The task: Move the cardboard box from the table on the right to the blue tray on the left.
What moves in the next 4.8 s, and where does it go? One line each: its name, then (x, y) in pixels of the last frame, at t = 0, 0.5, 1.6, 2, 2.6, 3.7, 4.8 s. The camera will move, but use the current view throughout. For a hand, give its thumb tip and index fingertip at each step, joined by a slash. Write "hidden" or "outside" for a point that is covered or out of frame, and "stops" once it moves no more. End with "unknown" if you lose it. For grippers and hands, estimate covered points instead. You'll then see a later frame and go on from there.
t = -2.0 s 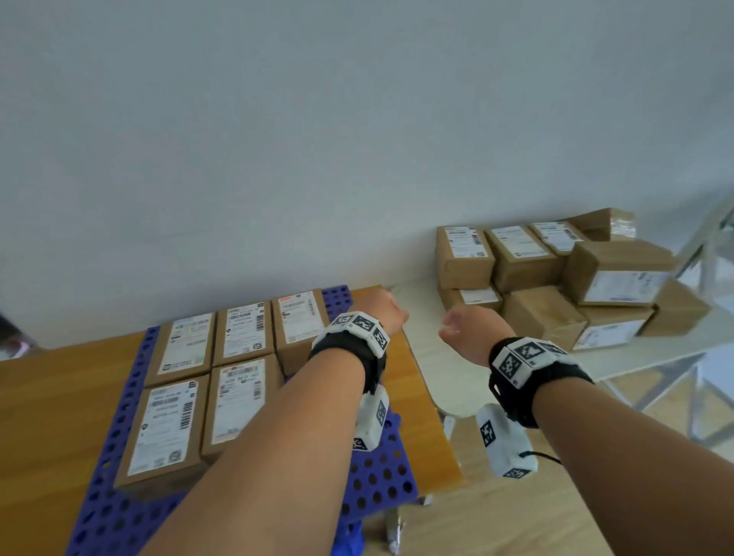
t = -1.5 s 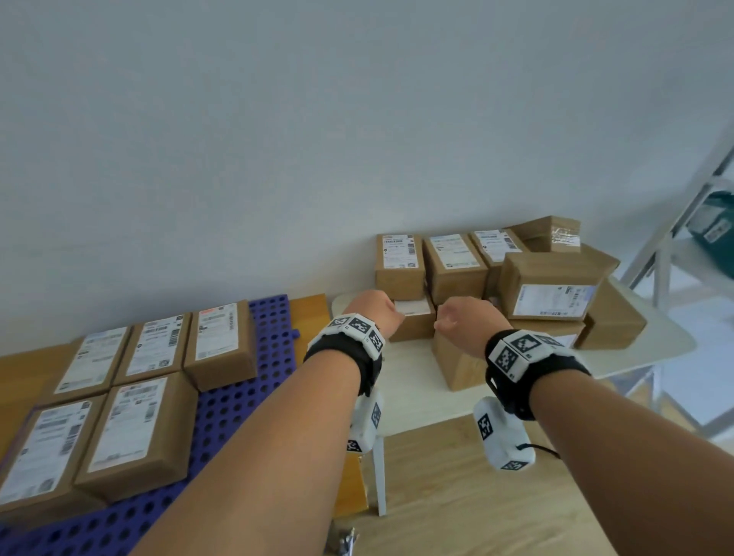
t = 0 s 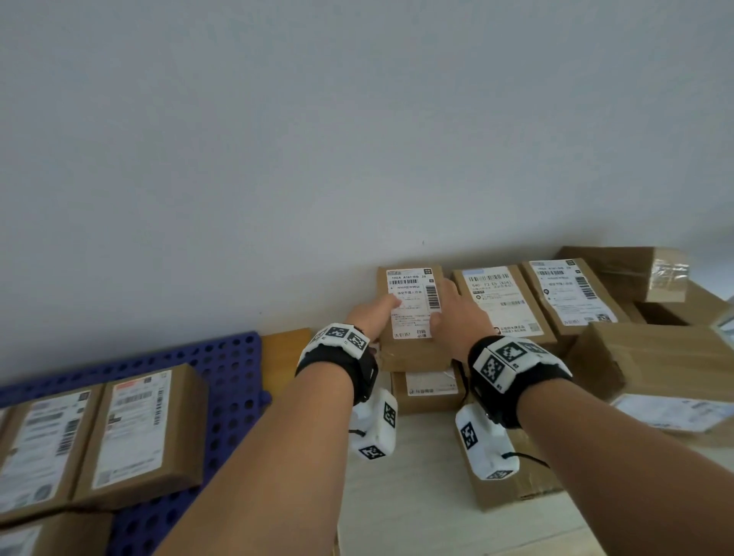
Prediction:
cardboard box with white shipping label: (413, 312) (400, 330) outside outside outside outside outside
left hand: (398, 299)/(396, 314) (390, 305)/(379, 327) outside/(224, 554) outside (63, 552)/(57, 524) (62, 547)/(74, 517) (376, 471)/(379, 443)
right hand: (437, 313)/(437, 287) (426, 318)/(431, 290) (269, 522)/(279, 529) (156, 541)/(185, 536) outside/(166, 555) (145, 531)/(185, 506) (452, 490)/(460, 442)

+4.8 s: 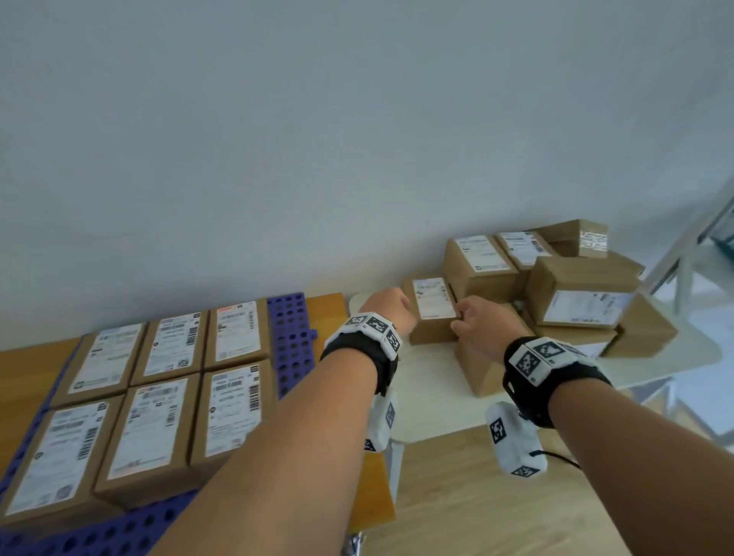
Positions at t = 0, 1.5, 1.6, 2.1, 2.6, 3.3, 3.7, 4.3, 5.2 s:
cardboard box with red-marked white label: (479, 367) (497, 346) (497, 349) (463, 357) (404, 358) (112, 400) (32, 369) (57, 332) (57, 338)
left hand: (410, 313)/(410, 306) (502, 369)/(469, 317) (501, 366)/(466, 320) (445, 338)/(441, 334) (358, 333)/(349, 334) (87, 384)/(99, 397) (26, 358)/(36, 371) (64, 329)/(72, 340) (59, 326)/(81, 347)
right hand: (454, 321)/(457, 306) (534, 343)/(524, 345) (537, 344)/(526, 343) (476, 341)/(470, 324) (396, 334)/(396, 344) (138, 369)/(160, 380) (73, 345)/(93, 362) (85, 324)/(99, 337) (99, 322)/(124, 327)

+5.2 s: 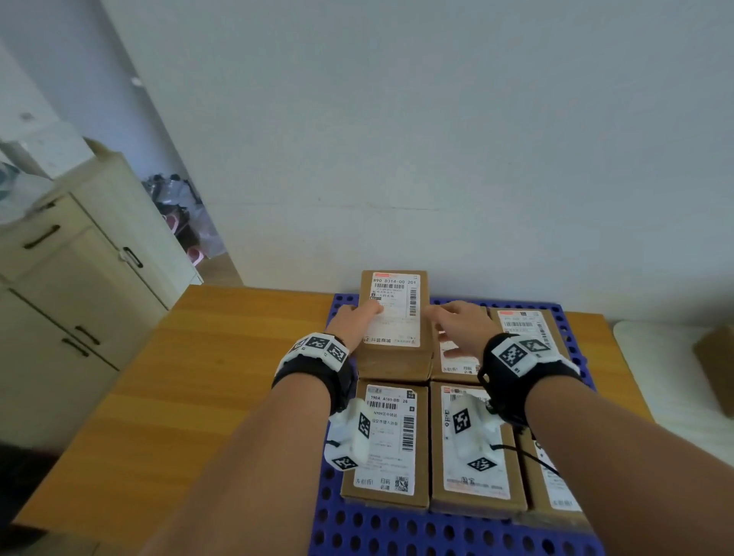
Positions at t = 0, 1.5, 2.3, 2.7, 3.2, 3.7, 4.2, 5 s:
cardboard box with red-marked white label: (395, 318) (379, 307) stops
cardboard box with blue-marked white label: outside outside outside outside outside outside outside (592, 283)
left hand: (387, 302)/(372, 318) outside outside outside outside outside outside (613, 268)/(541, 287)
right hand: (422, 307)/(428, 313) outside outside outside outside outside outside (628, 282)/(621, 288)

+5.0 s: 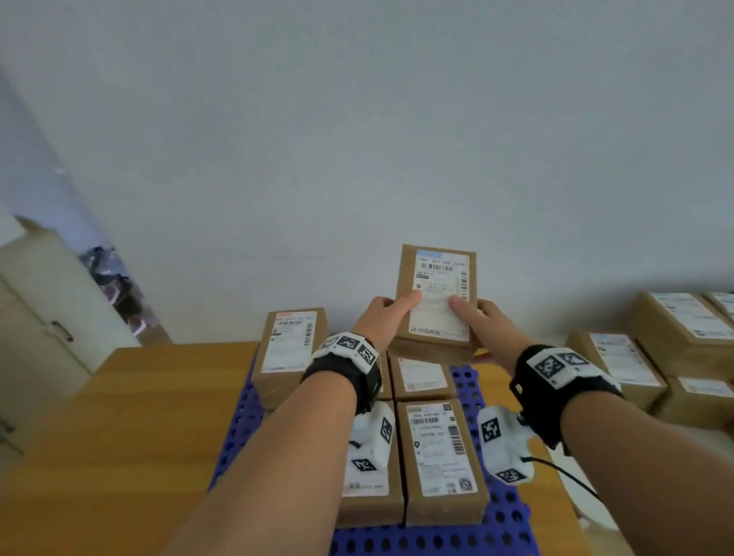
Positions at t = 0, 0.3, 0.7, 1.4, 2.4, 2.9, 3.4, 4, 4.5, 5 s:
cardboard box with blue-marked white label: (437, 302) (384, 313) (373, 342) (370, 351) (343, 343) stops
left hand: (427, 286)/(405, 310) (360, 291)/(352, 315) (347, 322)/(337, 307) (352, 331)/(343, 308) (404, 319)/(401, 303) (560, 342)/(544, 321) outside/(714, 352) (727, 336)/(694, 319) (679, 318)/(647, 315) (657, 307)/(651, 328)
right hand: (448, 296)/(459, 304) (394, 301)/(397, 314) (379, 326)/(379, 339) (373, 337)/(376, 346) (428, 322)/(436, 309) (592, 352)/(594, 344) outside outside (721, 321)/(717, 313) (716, 320)/(718, 317)

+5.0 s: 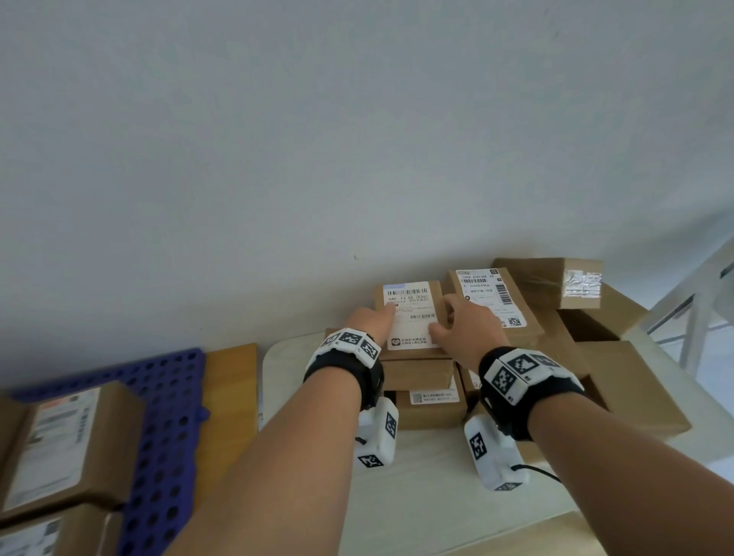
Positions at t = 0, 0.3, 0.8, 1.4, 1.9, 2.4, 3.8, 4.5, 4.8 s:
cardboard box with blue-marked white label: (412, 327) (410, 330) (397, 375) (299, 428) (116, 408) (9, 410) (14, 430) (4, 432) (4, 432)
left hand: (390, 303)/(387, 329) (383, 302)/(382, 322) (368, 328)/(352, 347) (250, 387)/(243, 390) (47, 369)/(103, 376) outside outside (71, 373)/(89, 343) (192, 359)/(201, 330)
right hand: (430, 322)/(439, 313) (428, 316)/(444, 311) (419, 351)/(429, 352) (326, 395)/(342, 373) (124, 380)/(166, 374) (41, 382)/(79, 384) (43, 396)/(75, 408) (133, 363)/(176, 355) (248, 350)/(277, 342)

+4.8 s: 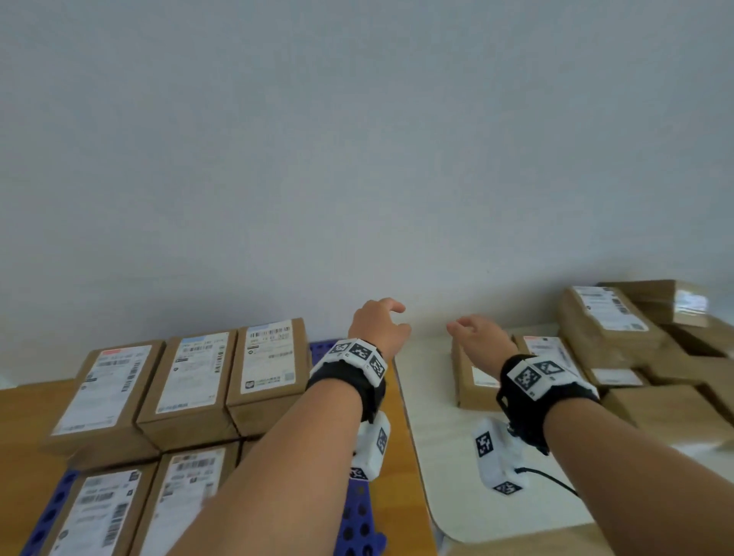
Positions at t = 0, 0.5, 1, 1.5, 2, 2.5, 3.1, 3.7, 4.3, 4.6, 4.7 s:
flatter cardboard box with white label: (475, 378) (475, 378) (491, 361) (484, 365) (474, 378) (460, 372) (424, 402) (377, 473) (146, 524) (55, 544) (50, 545)
left hand: (405, 325)/(403, 307) (467, 330)/(456, 316) (474, 357)/(457, 345) (468, 370)/(463, 374) (457, 366)/(448, 381) (454, 346)/(414, 362) (417, 363)/(398, 381) (366, 417)/(368, 443) (139, 461)/(154, 480) (57, 493)/(73, 508) (51, 494)/(66, 505)
right hand: (448, 321)/(456, 322) (509, 336)/(510, 336) (506, 352)/(505, 359) (496, 362)/(496, 362) (484, 366)/(490, 374) (479, 346)/(482, 366) (446, 371)/(440, 393) (412, 427)/(398, 453) (185, 466)/(187, 497) (93, 489)/(104, 519) (86, 491)/(95, 520)

